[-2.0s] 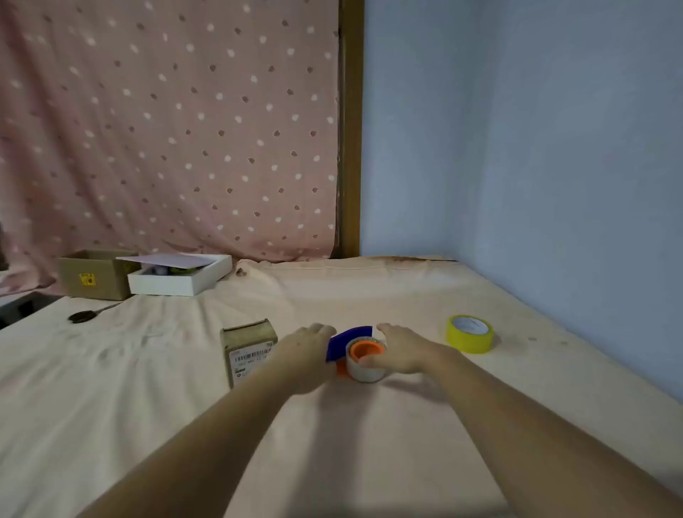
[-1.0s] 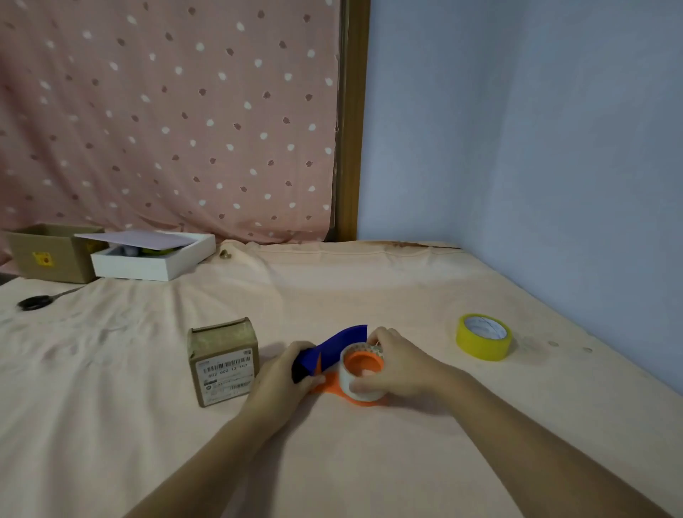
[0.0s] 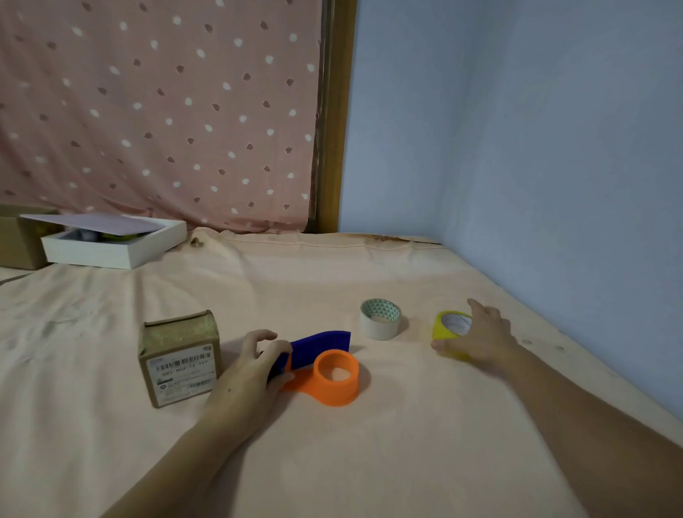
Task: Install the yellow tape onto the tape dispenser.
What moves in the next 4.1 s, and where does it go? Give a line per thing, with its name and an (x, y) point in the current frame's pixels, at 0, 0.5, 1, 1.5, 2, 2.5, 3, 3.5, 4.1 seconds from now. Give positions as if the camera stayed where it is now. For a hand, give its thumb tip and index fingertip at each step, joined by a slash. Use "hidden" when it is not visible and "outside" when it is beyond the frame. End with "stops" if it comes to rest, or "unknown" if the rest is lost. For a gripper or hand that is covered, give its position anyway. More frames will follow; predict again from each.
yellow tape roll: (455, 333) (432, 316) (336, 354) (332, 369) (329, 369) (331, 370) (332, 371) (337, 381) (331, 385)
blue and orange tape dispenser: (317, 365) (319, 359) (301, 358) (303, 353) (301, 353) (311, 345) (313, 345) (318, 350) (308, 352)
left hand: (288, 374)/(288, 350) (295, 374)/(292, 343) (296, 374)/(287, 340) (296, 373)/(288, 340) (311, 393)/(301, 367) (307, 366)/(307, 362) (300, 364)/(294, 364) (301, 372)/(293, 370) (302, 378)/(298, 366)
right hand: (429, 346)/(471, 301) (417, 332)/(452, 285) (326, 377)/(354, 303) (324, 403)/(338, 332) (314, 405)/(332, 342) (316, 406)/(332, 342) (323, 407)/(334, 343) (333, 422)/(335, 351) (306, 397)/(307, 353)

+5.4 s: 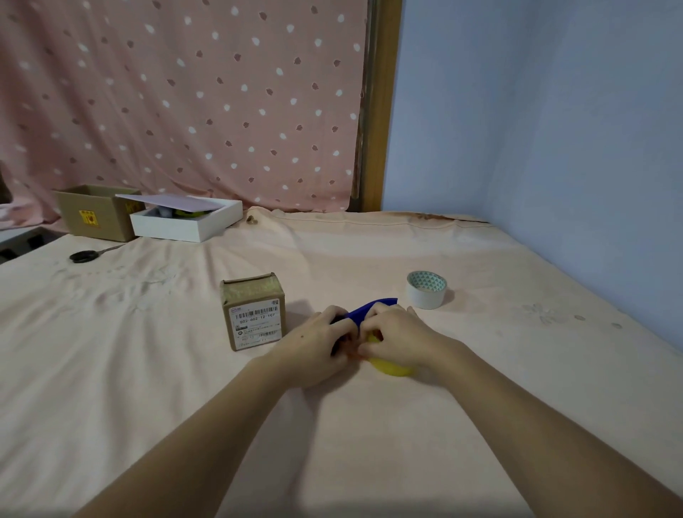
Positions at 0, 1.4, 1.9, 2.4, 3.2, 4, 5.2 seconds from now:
blue and orange tape dispenser: (364, 318) (354, 325) (352, 325) (351, 325) (352, 323) (354, 326) (355, 328)
left hand: (349, 354)/(352, 339) (345, 344)/(339, 345) (342, 348)/(339, 342) (345, 345)/(342, 341) (348, 342)/(345, 342) (331, 340)/(326, 344) (333, 345)/(331, 346)
right hand: (356, 349)/(363, 350) (343, 338)/(353, 345) (349, 331)/(355, 340) (343, 337)/(360, 346) (348, 342)/(365, 347) (346, 345)/(358, 342) (348, 336)/(359, 346)

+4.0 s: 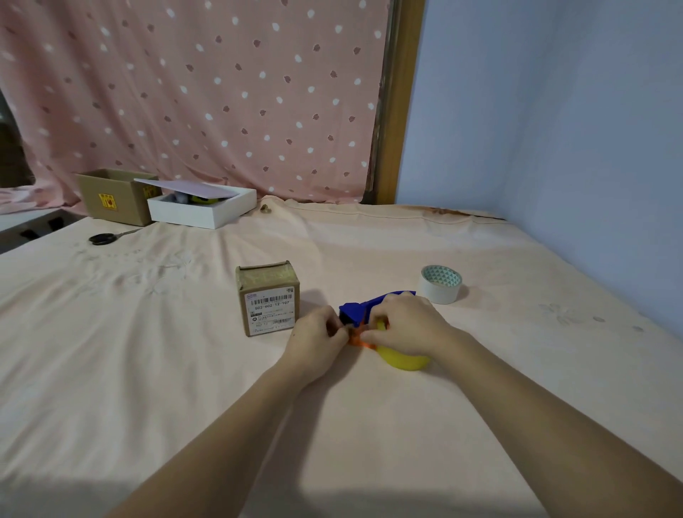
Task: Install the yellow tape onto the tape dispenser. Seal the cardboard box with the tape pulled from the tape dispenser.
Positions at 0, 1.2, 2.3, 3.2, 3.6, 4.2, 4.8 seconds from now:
yellow tape roll: (403, 347) (407, 349) (406, 351) (405, 339) (411, 346) (425, 363) (427, 353)
blue and orange tape dispenser: (367, 317) (368, 320) (368, 317) (373, 318) (375, 326) (385, 335) (387, 325)
left hand: (343, 330)/(339, 334) (345, 335)/(343, 336) (333, 318)/(327, 324) (327, 316)/(320, 321) (328, 328)/(338, 331) (328, 326)/(326, 326) (323, 312)/(324, 309)
right hand: (359, 336)/(370, 333) (360, 327)/(371, 338) (366, 344)/(372, 336) (394, 366)/(388, 299) (397, 336)/(385, 311) (418, 348)/(416, 336) (421, 323)/(377, 302)

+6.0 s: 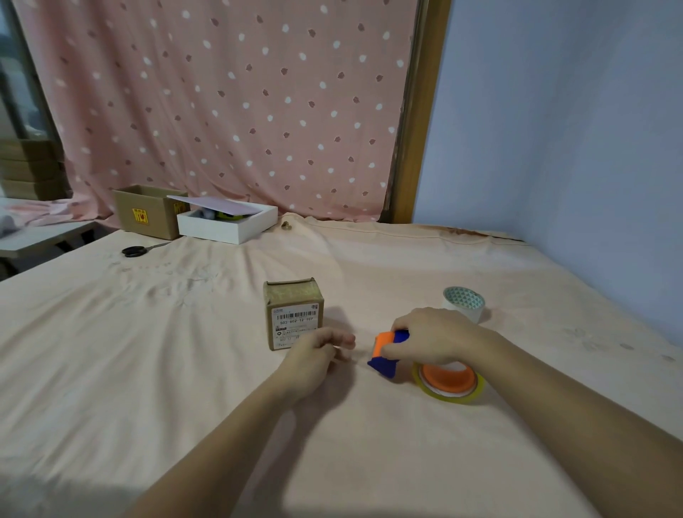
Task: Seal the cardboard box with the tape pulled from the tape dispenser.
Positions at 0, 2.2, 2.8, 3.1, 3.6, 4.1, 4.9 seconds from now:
yellow tape roll: (448, 377) (275, 245) (296, 252) (316, 254) (358, 269) (367, 269) (410, 314)
blue and orange tape dispenser: (396, 352) (168, 247) (209, 256) (230, 253) (283, 261) (300, 263) (363, 287)
left hand: (328, 352)/(354, 345) (259, 298)/(258, 295) (308, 313)/(269, 273) (306, 315)/(282, 277) (306, 313)/(279, 275) (306, 317)/(285, 283) (302, 313)/(298, 297)
right hand: (384, 350)/(401, 348) (277, 266)/(296, 260) (272, 276)/(290, 274) (294, 274)/(299, 276) (328, 279)/(329, 283) (332, 284)/(334, 287) (374, 286)/(388, 297)

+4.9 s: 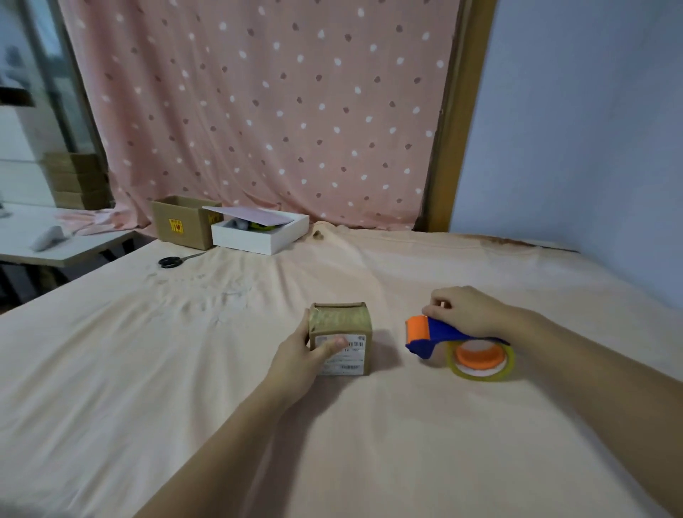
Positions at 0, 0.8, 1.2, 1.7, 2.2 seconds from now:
yellow tape roll: (480, 356) (582, 409) stops
blue and orange tape dispenser: (440, 335) (645, 437) stops
small cardboard box with label: (340, 339) (408, 360) (405, 360) stops
left hand: (344, 340)/(338, 320) (417, 354)/(388, 332) (403, 343)/(374, 323) (410, 343)/(406, 354) (386, 317)/(386, 316)
right hand: (421, 309)/(436, 321) (468, 310)/(461, 309) (418, 355)/(438, 328) (421, 337)/(424, 336) (418, 324)/(422, 310)

